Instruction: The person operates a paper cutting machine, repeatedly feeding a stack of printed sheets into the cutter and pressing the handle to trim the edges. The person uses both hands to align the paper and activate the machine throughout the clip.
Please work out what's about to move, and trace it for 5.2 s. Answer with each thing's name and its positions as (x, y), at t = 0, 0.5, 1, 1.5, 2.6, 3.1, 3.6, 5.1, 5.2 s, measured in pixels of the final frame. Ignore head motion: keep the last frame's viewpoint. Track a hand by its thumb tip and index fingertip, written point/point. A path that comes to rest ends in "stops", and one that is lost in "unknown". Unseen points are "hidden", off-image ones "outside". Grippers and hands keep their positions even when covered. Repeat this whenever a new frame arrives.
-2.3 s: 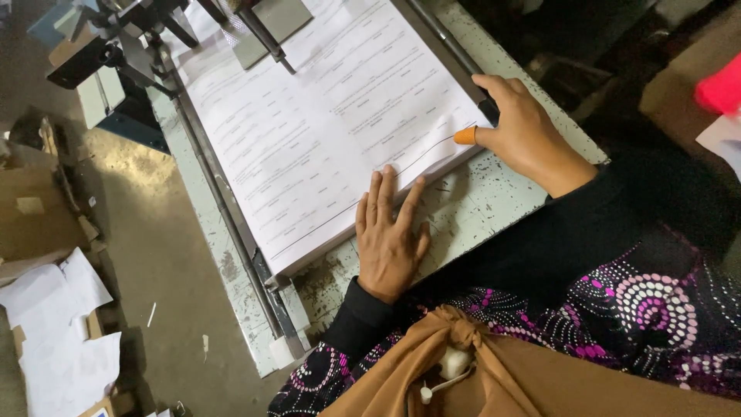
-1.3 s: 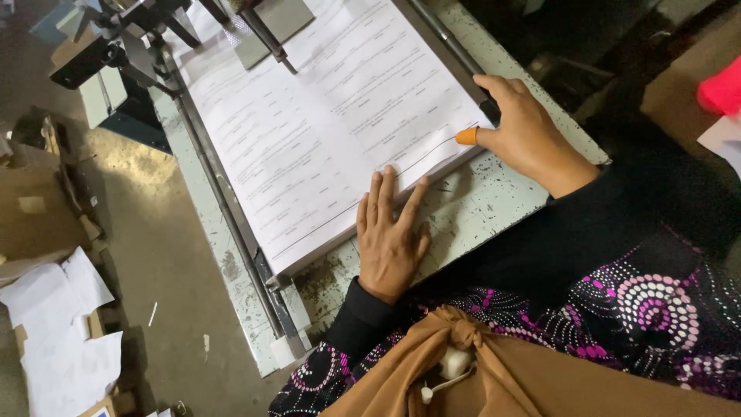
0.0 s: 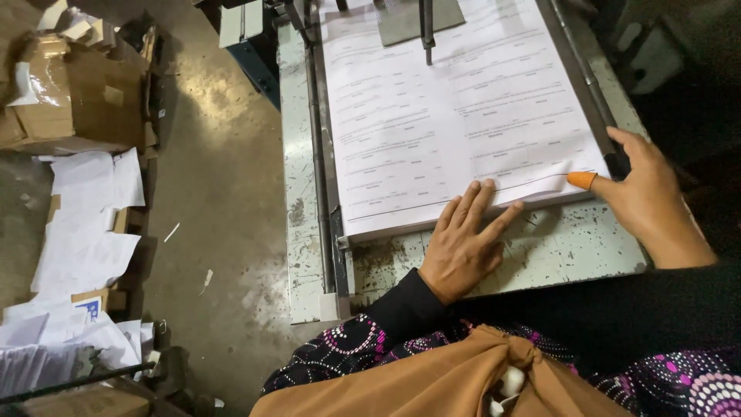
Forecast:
right hand: (575, 177)/(611, 128) (577, 176)/(609, 128) (588, 181)/(616, 128) (595, 179)/(617, 128) (578, 179)/(615, 131) (589, 180)/(621, 129) (593, 179)/(619, 131) (605, 186)/(623, 133) (605, 186)/(623, 132)

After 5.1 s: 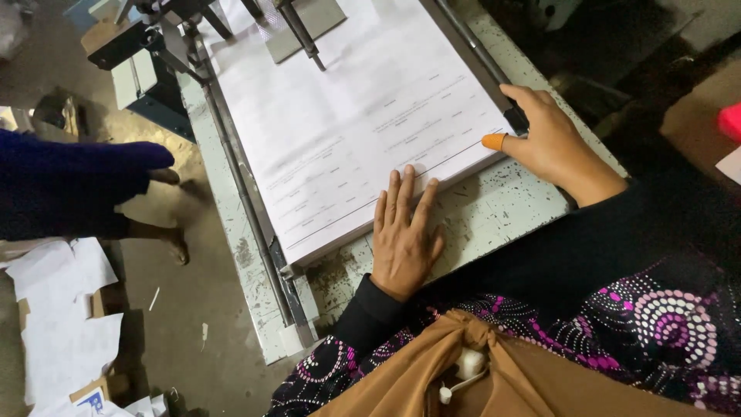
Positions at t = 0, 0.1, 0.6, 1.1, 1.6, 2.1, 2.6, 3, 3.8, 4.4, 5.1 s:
stack of white printed sheets: (346, 112) (346, 113) (347, 112) (347, 113) (347, 112) (349, 114) (349, 113) (351, 113) (351, 113) (351, 115) (385, 101)
right hand: (504, 141)/(506, 86) (505, 141)/(506, 85) (496, 140)/(507, 86) (497, 144)/(505, 87) (497, 140)/(506, 85) (502, 145)/(506, 87) (495, 143)/(506, 86) (494, 144)/(506, 88) (487, 142)/(507, 83) (490, 144)/(507, 83) (482, 145)/(507, 86)

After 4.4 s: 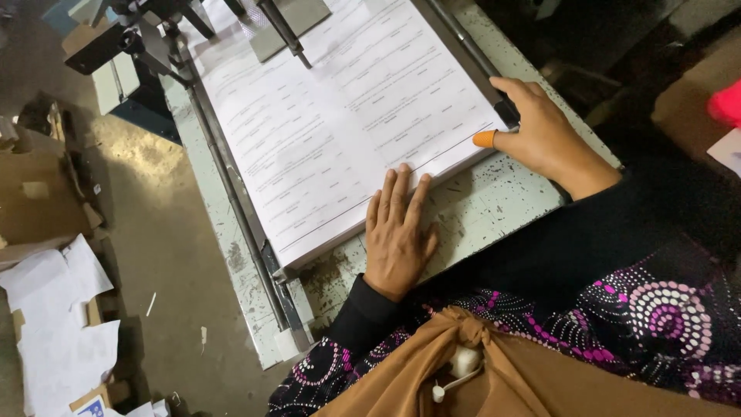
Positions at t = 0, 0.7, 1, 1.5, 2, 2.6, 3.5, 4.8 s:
stack of white printed sheets: (338, 114) (373, 98) (368, 96) (339, 109) (335, 110) (326, 106) stops

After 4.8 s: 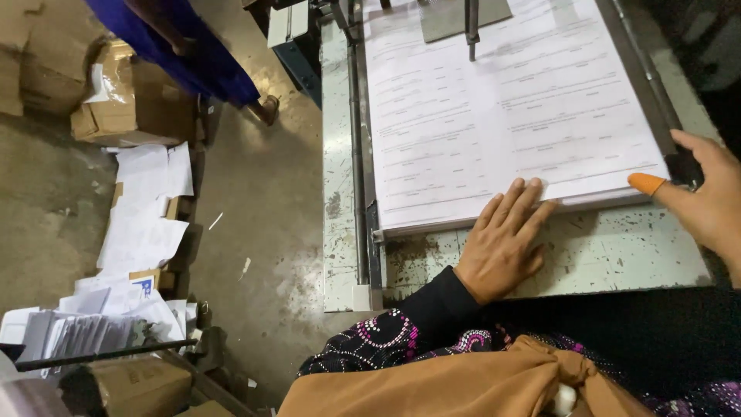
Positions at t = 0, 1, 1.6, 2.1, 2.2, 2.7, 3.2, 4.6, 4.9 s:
stack of white printed sheets: (486, 102) (486, 101) (498, 111) (483, 99) (479, 96) (480, 100) (498, 110) (498, 107) (496, 101)
left hand: (536, 253)/(552, 199) (538, 247)/(555, 200) (541, 250)/(556, 204) (553, 254)/(553, 201) (552, 249)/(553, 200) (548, 263)/(550, 207) (547, 255)/(563, 204) (554, 255)/(559, 203) (541, 245)/(547, 203)
right hand: (637, 179)/(678, 128) (626, 183)/(679, 129) (646, 188)/(680, 134) (679, 189)/(669, 168) (625, 195)/(626, 154) (507, 379)/(454, 330) (696, 154)/(720, 122) (639, 215)/(628, 178) (447, 276)/(435, 249)

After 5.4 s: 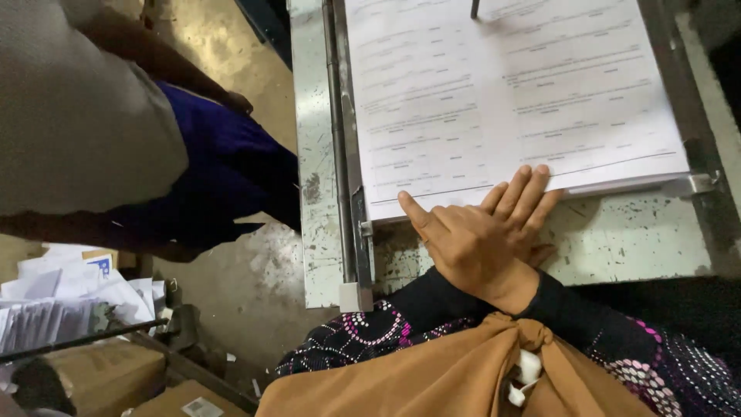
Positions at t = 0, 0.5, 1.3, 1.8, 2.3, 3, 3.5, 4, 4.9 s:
stack of white printed sheets: (492, 72) (491, 86) (489, 84) (494, 73) (484, 86) (470, 86) (466, 81) (469, 80) (494, 82)
left hand: (483, 238)/(471, 208) (415, 237)/(411, 231) (270, 259)/(277, 283) (287, 231)/(278, 254) (316, 241)/(304, 271) (315, 242)/(303, 266) (313, 240)/(301, 264) (313, 239)/(301, 266) (307, 239)/(305, 270)
right hand: (422, 222)/(397, 193) (428, 225)/(406, 196) (430, 224)/(405, 194) (430, 216)/(420, 193) (415, 234)/(436, 225) (407, 250)/(429, 241) (401, 261)/(433, 261) (401, 260)/(435, 261) (419, 231)/(422, 191)

